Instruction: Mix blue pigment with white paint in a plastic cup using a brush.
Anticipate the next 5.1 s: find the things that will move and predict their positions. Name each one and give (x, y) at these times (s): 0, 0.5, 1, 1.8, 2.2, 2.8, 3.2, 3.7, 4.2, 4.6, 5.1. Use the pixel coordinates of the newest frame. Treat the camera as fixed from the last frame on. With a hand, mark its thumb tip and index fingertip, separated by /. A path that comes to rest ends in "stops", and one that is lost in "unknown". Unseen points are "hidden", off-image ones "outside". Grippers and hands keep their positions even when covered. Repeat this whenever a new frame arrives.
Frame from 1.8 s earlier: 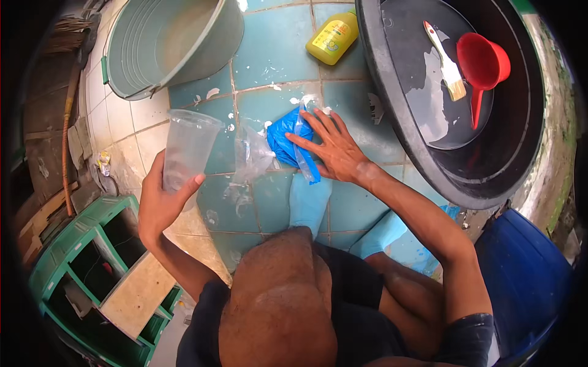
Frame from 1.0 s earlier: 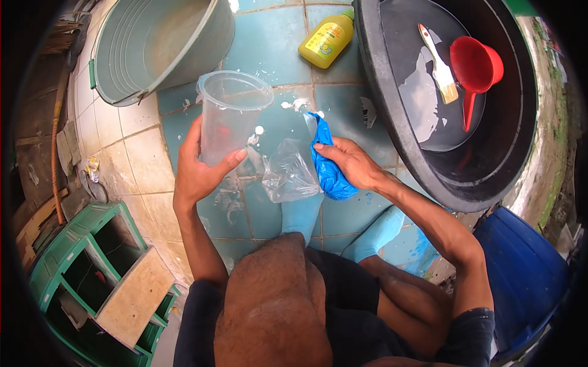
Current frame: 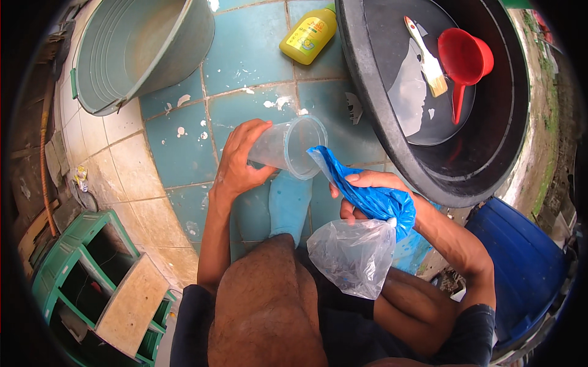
clear plastic cup: (288, 147) (299, 155) (306, 159) (316, 170) (317, 171) (313, 170) (313, 170) (309, 172) (308, 172) (307, 172) (303, 169)
plastic bag of blue pigment: (372, 202) (364, 197) (354, 191) (348, 202) (347, 203) (346, 205) (347, 206) (342, 207) (342, 207) (341, 207) (335, 192)
left hand: (278, 163)/(269, 122) (282, 164)/(282, 127) (294, 166)/(284, 129) (310, 175)/(297, 140) stops
right hand: (344, 176)/(329, 193) (336, 171)/(339, 188) (335, 183)/(342, 187) (335, 201)/(345, 203) (337, 199)/(344, 202) (336, 199)/(347, 208) (340, 198)/(345, 206) (338, 199)/(353, 214) (339, 202)/(354, 215) (340, 204)/(354, 215) (339, 205)/(343, 193)

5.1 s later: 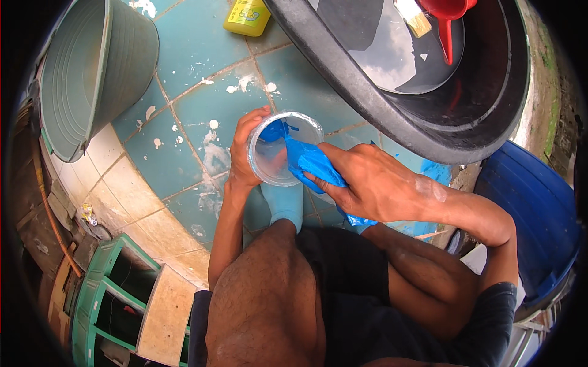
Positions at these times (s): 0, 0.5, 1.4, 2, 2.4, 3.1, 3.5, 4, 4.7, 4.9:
clear plastic cup: (284, 148) (286, 147) (288, 148) (266, 137) (243, 128) (143, 204) (247, 117) (334, 113) (329, 141) (333, 145)
plastic bag of blue pigment: (317, 170) (312, 182) (319, 169) (313, 157) (276, 142) (277, 141) (344, 189) (421, 162) (390, 157) (390, 166)
left hand: (288, 149)/(260, 114) (296, 156)/(268, 119) (296, 160)/(263, 124) (290, 154)/(259, 114) (273, 146)/(244, 113) (162, 173)/(97, 196) (267, 114)/(203, 92) (327, 110)/(293, 66) (333, 132)/(299, 95) (337, 137)/(303, 101)
right hand: (323, 184)/(327, 169) (320, 207)/(312, 172) (323, 199)/(293, 168) (330, 186)/(291, 177) (303, 168)/(254, 168) (304, 149)/(278, 138) (366, 160)/(327, 146) (387, 176)/(390, 114) (362, 181)/(391, 119) (362, 189)/(391, 125)

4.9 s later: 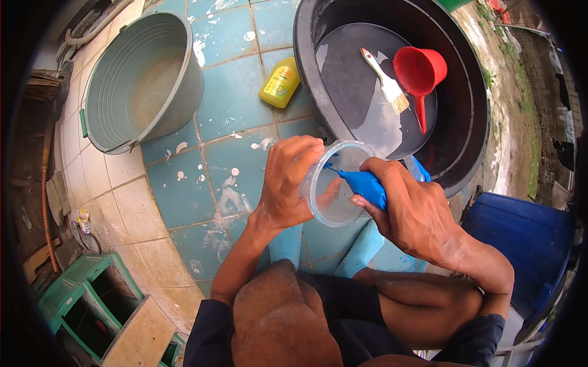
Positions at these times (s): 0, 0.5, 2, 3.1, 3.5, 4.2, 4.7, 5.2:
clear plastic cup: (335, 182) (337, 185) (334, 185) (281, 169) (265, 161) (268, 165) (273, 168) (278, 173)
plastic bag of blue pigment: (370, 188) (371, 193) (375, 198) (315, 211) (308, 194) (319, 198) (329, 197) (337, 198)
left hand: (336, 182)/(323, 149) (337, 186)/(324, 151) (341, 201)/(323, 151) (299, 192)/(263, 141) (279, 180)/(240, 137) (278, 181)/(249, 138) (280, 181)/(255, 138) (286, 185)/(263, 141)
right hand: (354, 203)/(370, 165) (356, 207)/(371, 169) (361, 212)/(365, 177) (317, 234)/(299, 186) (318, 210)/(281, 174) (324, 219)/(293, 182) (327, 221)/(303, 190) (333, 227)/(313, 195)

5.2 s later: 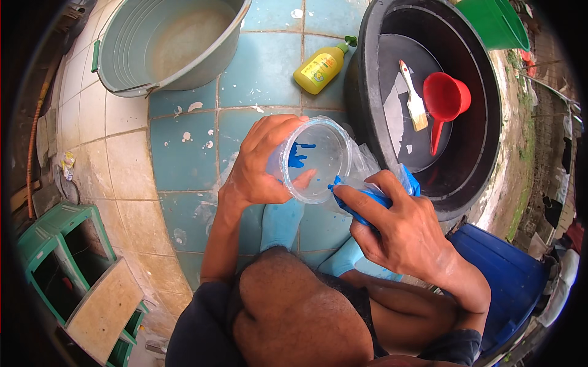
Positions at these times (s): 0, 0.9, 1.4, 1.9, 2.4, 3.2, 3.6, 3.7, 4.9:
clear plastic cup: (308, 160) (121, 131) hidden hidden hidden hidden hidden hidden (131, 293)
plastic bag of blue pigment: (367, 200) (417, 247) (398, 210) (382, 223) (357, 232) (354, 224) (358, 226) (358, 225) (152, 199)
left hand: (308, 174)/(305, 123) (150, 157)/(87, 66) unknown
right hand: (355, 227)/(346, 192) (382, 221)/(394, 149) (349, 139)/(380, 41) (361, 200)/(355, 152) (324, 210)/(338, 176) (315, 178)/(335, 152) (313, 202)/(331, 147) (314, 202)/(329, 149) (132, 171)/(136, 163)

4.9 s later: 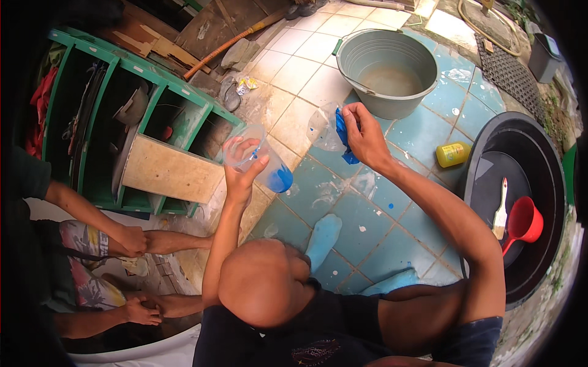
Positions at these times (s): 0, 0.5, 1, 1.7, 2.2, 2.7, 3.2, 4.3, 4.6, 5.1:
clear plastic cup: (258, 161) (290, 189) (259, 191) (262, 185) (261, 186) (258, 190) (255, 193) (389, 97) (410, 108) (473, 108)
plastic bag of blue pigment: (342, 131) (299, 121) (248, 126) (263, 137) (259, 146) stops
red plastic water dipper: (524, 222) (524, 222) (524, 222) (524, 222) (524, 222) (524, 222) (524, 222) (524, 222) (523, 220) (522, 188)
left hand: (265, 159)/(240, 136) (302, 195)/(278, 178) (278, 193)/(248, 186) (273, 185)/(249, 181) (271, 187)/(248, 181) (270, 191)/(245, 186) (260, 190)/(243, 185) (390, 120)/(384, 45) (416, 135)/(409, 61) (475, 136)/(479, 74)
right hand: (345, 111)/(343, 113) (295, 109)/(295, 107) (245, 114)/(247, 114) (273, 130)/(273, 128) (280, 150)/(277, 147) (237, 124)/(235, 123) (249, 126)/(250, 125) (524, 213)/(518, 235) (513, 221)/(510, 236) (511, 187)/(504, 205)

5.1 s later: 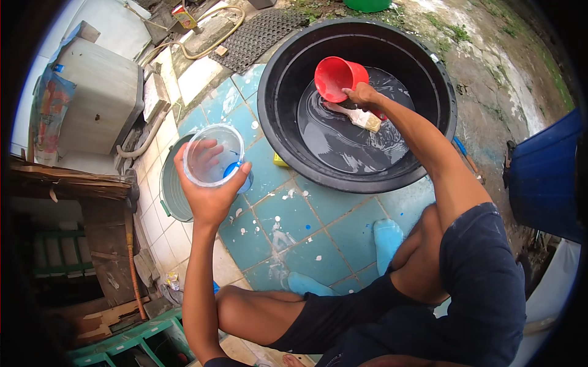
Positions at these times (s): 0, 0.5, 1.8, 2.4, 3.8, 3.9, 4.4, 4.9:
clear plastic cup: (219, 161) (269, 93) (283, 95) (284, 92) (272, 85) (276, 82) (252, 79) (261, 88)
red plastic water dipper: (342, 81) (303, 28) (274, 40) (273, 39) (353, 56) (369, 64) (381, 76) (375, 85)
white-handled paintbrush: (358, 117) (358, 117) (358, 117) (358, 117) (358, 117) (358, 117) (358, 117) (338, 121)
left hand: (242, 167)/(195, 140) (288, 94)/(251, 79) (301, 88)/(270, 73) (302, 85)/(270, 71) (288, 81)/(252, 68) (291, 76)/(256, 63) (261, 74)/(229, 62) (270, 82)/(240, 68)
right hand: (339, 91)/(355, 103) (315, 48)/(325, 55) (308, 58)/(318, 48) (310, 56)/(314, 46) (350, 59)/(359, 68) (371, 75)/(382, 84) (362, 81)/(360, 70) (349, 134)/(347, 118)

